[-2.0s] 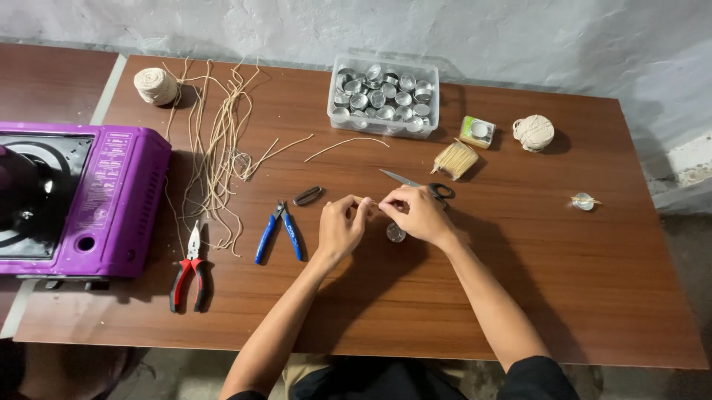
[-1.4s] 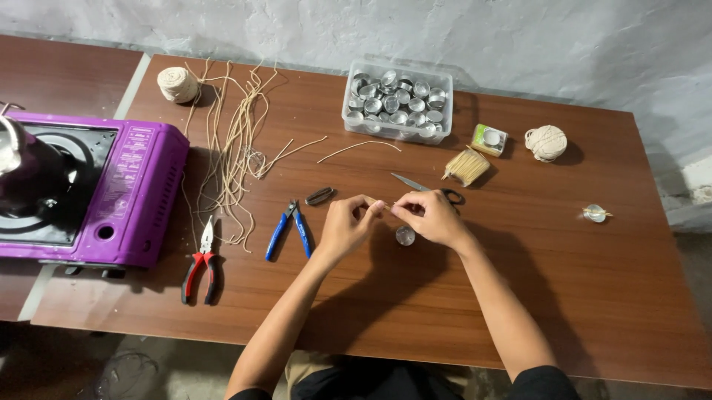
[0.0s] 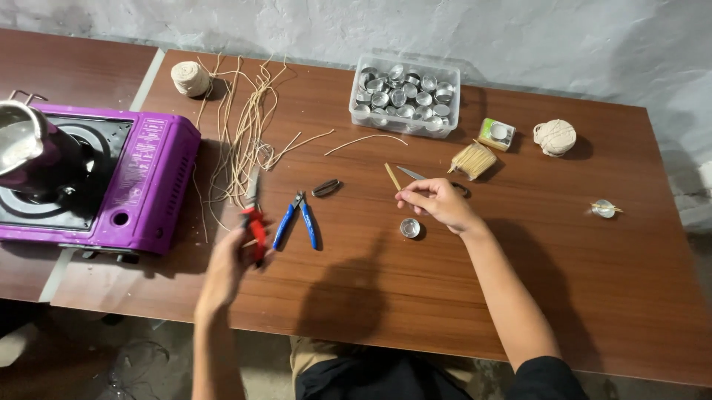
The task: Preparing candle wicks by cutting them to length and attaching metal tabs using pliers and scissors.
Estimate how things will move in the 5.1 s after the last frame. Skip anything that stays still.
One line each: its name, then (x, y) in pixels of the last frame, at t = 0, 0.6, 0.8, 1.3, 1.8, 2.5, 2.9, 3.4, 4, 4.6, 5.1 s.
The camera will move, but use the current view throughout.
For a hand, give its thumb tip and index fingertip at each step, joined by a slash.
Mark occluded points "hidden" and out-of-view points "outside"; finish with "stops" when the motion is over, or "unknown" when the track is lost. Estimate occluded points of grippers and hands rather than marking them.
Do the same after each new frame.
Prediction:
red-handled needle-nose pliers: (253, 217) (398, 170) (398, 167) (443, 163) (442, 202) (434, 205) stops
wooden toothpick wick holder: (394, 179) (397, 192) (401, 187) (410, 179) (388, 159) (406, 172) (402, 173) (400, 174) (401, 175) (404, 169) (403, 169)
left hand: (244, 228)/(262, 216) (388, 176)/(400, 185) (384, 173)/(396, 187) (413, 178)/(416, 196) (385, 157)/(388, 156) (415, 169)/(416, 173) (413, 170)/(413, 171) (410, 171)/(411, 173) (410, 170)/(412, 171) (405, 167)/(406, 165) (407, 174)/(401, 164)
right hand: (402, 195)/(396, 199) (394, 200)/(389, 195) (405, 190)/(406, 183) (423, 162)/(424, 163) (422, 208)/(440, 215) (425, 211)/(435, 215) (422, 212)/(432, 221) (423, 213)/(431, 219) (425, 214)/(433, 215) (424, 213)/(434, 217) (426, 219)/(433, 218)

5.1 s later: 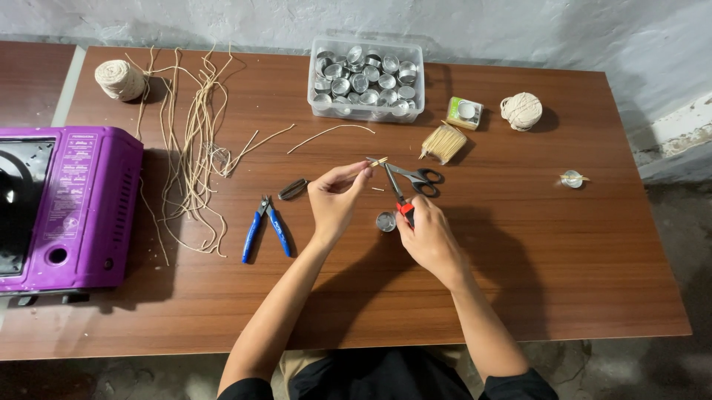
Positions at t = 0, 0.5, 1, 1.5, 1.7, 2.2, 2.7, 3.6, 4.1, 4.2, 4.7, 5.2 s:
red-handled needle-nose pliers: (404, 206) (403, 206) (403, 205) (402, 206) (400, 205) (398, 206) (399, 205) (398, 205) (401, 205) (400, 205) (399, 209) (422, 196)
wooden toothpick wick holder: (370, 167) (368, 169) (373, 173) (373, 175) (373, 175) (371, 175) (370, 175) (370, 176) (369, 176) (370, 176) (368, 176) (337, 203)
left hand: (375, 172)/(368, 162) (372, 174)/(365, 164) (375, 178)/(369, 167) (380, 179)/(373, 167) (381, 178)/(375, 167) (379, 178)/(375, 168) (378, 178)/(373, 168) (379, 179)/(373, 169) (383, 176)/(380, 170) (380, 176)/(377, 170) (377, 172)/(376, 168) (340, 206)/(333, 201)
right hand: (401, 214)/(407, 212) (402, 214)/(408, 216) (400, 214)/(412, 219) (399, 213)/(409, 218) (399, 213)/(408, 217) (399, 213)/(405, 216) (398, 212)/(406, 216) (396, 213)/(405, 218) (399, 211)/(407, 217) (399, 211)/(406, 218) (397, 216)/(406, 220) (415, 204)/(427, 216)

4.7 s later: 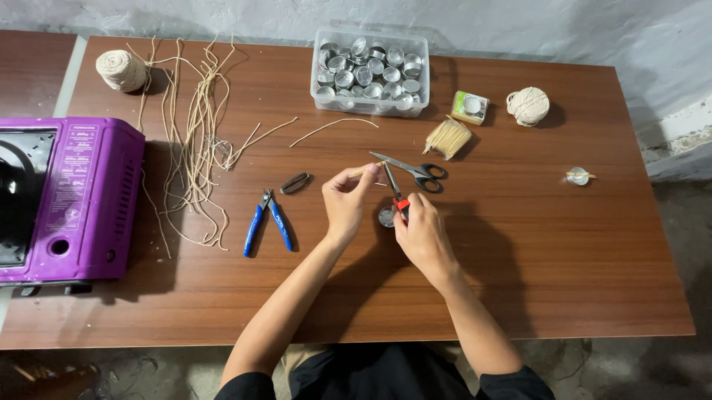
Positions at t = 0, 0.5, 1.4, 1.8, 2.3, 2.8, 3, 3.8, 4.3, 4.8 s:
red-handled needle-nose pliers: (402, 204) (425, 191) (399, 212) (348, 238) (305, 231) (296, 226) stops
wooden toothpick wick holder: (370, 170) (339, 198) (338, 214) (338, 214) (338, 214) (338, 214) (338, 214) (343, 205) (367, 178) (379, 190)
short cut wick piece: (380, 184) (380, 184) (380, 184) (380, 184) (380, 184) (380, 184) (380, 184) (389, 190) (390, 201) (385, 199)
left hand: (380, 166)/(379, 162) (343, 200)/(335, 196) (299, 245)/(255, 224) (290, 245)/(245, 222) (303, 247)/(251, 219) (293, 247)/(264, 219) (300, 251)/(281, 217) (346, 205)/(341, 199) (373, 168)/(375, 162) (376, 181)/(372, 172)
right hand: (399, 211)/(409, 216) (418, 199)/(430, 212) (407, 224)/(405, 233) (347, 255)/(356, 250) (305, 281)/(305, 241) (329, 238)/(323, 220) (389, 187)/(388, 180) (394, 195)/(393, 188) (392, 202)/(389, 194) (382, 202)/(382, 189)

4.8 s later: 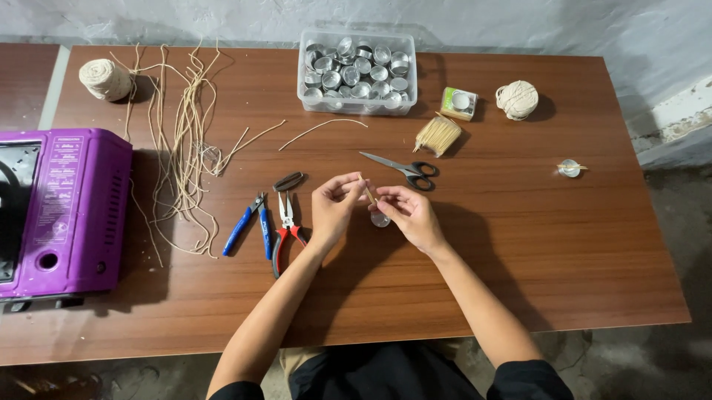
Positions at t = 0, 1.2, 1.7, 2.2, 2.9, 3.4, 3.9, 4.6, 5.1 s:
wooden toothpick wick holder: (368, 192) (374, 199) (365, 193) (370, 197) (371, 202) (378, 206) (383, 205) (358, 221) (258, 237)
short cut wick piece: (375, 200) (378, 207) (383, 187) (375, 193) stops
left hand: (366, 183)/(361, 173) (378, 199)/(373, 180) (370, 189)/(358, 169) (377, 200)/(361, 180) (377, 205)/(360, 186) (294, 207)/(277, 188) (271, 241)/(235, 227) (359, 227)/(367, 226) (254, 231)/(259, 230)
right hand: (372, 203)/(372, 190) (378, 212)/(376, 214) (388, 191)/(386, 186) (377, 196)/(375, 192) (378, 197)/(381, 197) (388, 196)/(385, 196) (389, 195)/(390, 195) (357, 215)/(354, 214) (292, 231)/(292, 219)

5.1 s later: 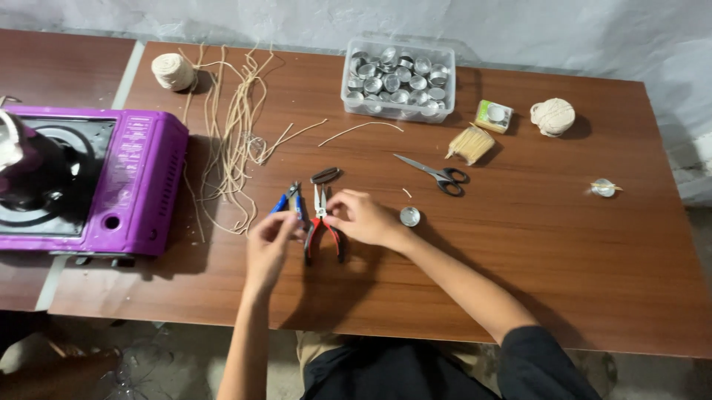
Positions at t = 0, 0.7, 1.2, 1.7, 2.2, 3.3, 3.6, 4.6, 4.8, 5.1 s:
blue-handled flush cutters: (290, 208) (265, 216) (276, 195) (400, 206) (424, 207) (421, 208) (419, 203) (436, 184) (428, 182) (404, 186)
wooden toothpick wick holder: (298, 220) (243, 208) (258, 212) (373, 195) (404, 191) (402, 194) (394, 191) (369, 186) stops
left hand: (293, 216)/(297, 215) (256, 215)/(251, 210) (269, 216)/(262, 212) (379, 196)/(370, 186) (412, 192)/(404, 181) (410, 195)/(403, 185) (403, 191)/(395, 181) (368, 194)/(367, 189) (372, 187)/(367, 185) (396, 202)/(396, 194)
right hand: (328, 219)/(328, 209) (270, 219)/(287, 199) (270, 209)/(280, 191) (397, 214)/(387, 205) (423, 215)/(414, 216) (414, 210)/(412, 224) (417, 208)/(415, 225) (445, 189)/(438, 181) (433, 189)/(428, 180) (406, 194)/(406, 185)

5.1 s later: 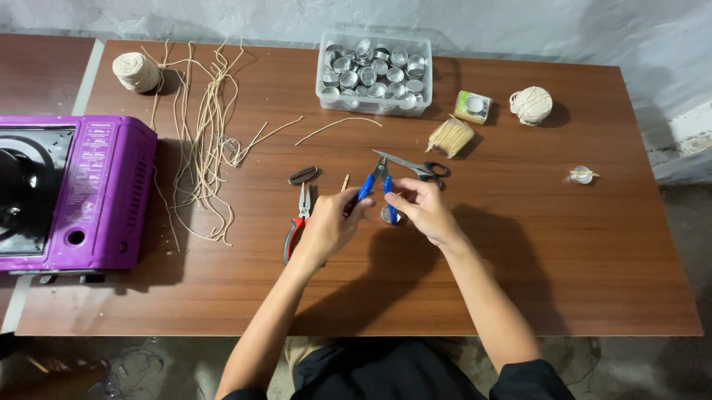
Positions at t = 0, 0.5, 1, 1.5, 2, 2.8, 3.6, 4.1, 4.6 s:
blue-handled flush cutters: (377, 186) (249, 204) (255, 216) stops
wooden toothpick wick holder: (344, 187) (344, 187) (344, 187) (344, 187) (370, 178) (386, 190) stops
short cut wick piece: (385, 189) (385, 189) (385, 189) (386, 188) (398, 181) (395, 190) hidden hidden hidden
left hand: (369, 203)/(369, 194) (232, 219)/(235, 220) (244, 221)/(235, 221) (338, 190)/(344, 180) (366, 176)/(362, 172) (378, 194)/(380, 192) (378, 196)/(378, 196) stops
right hand: (380, 194)/(380, 183) (385, 200)/(387, 191) (402, 191)/(402, 190) (392, 192)/(394, 192) (398, 188)/(399, 176) (397, 187)/(394, 183) (392, 189)/(391, 186) stops

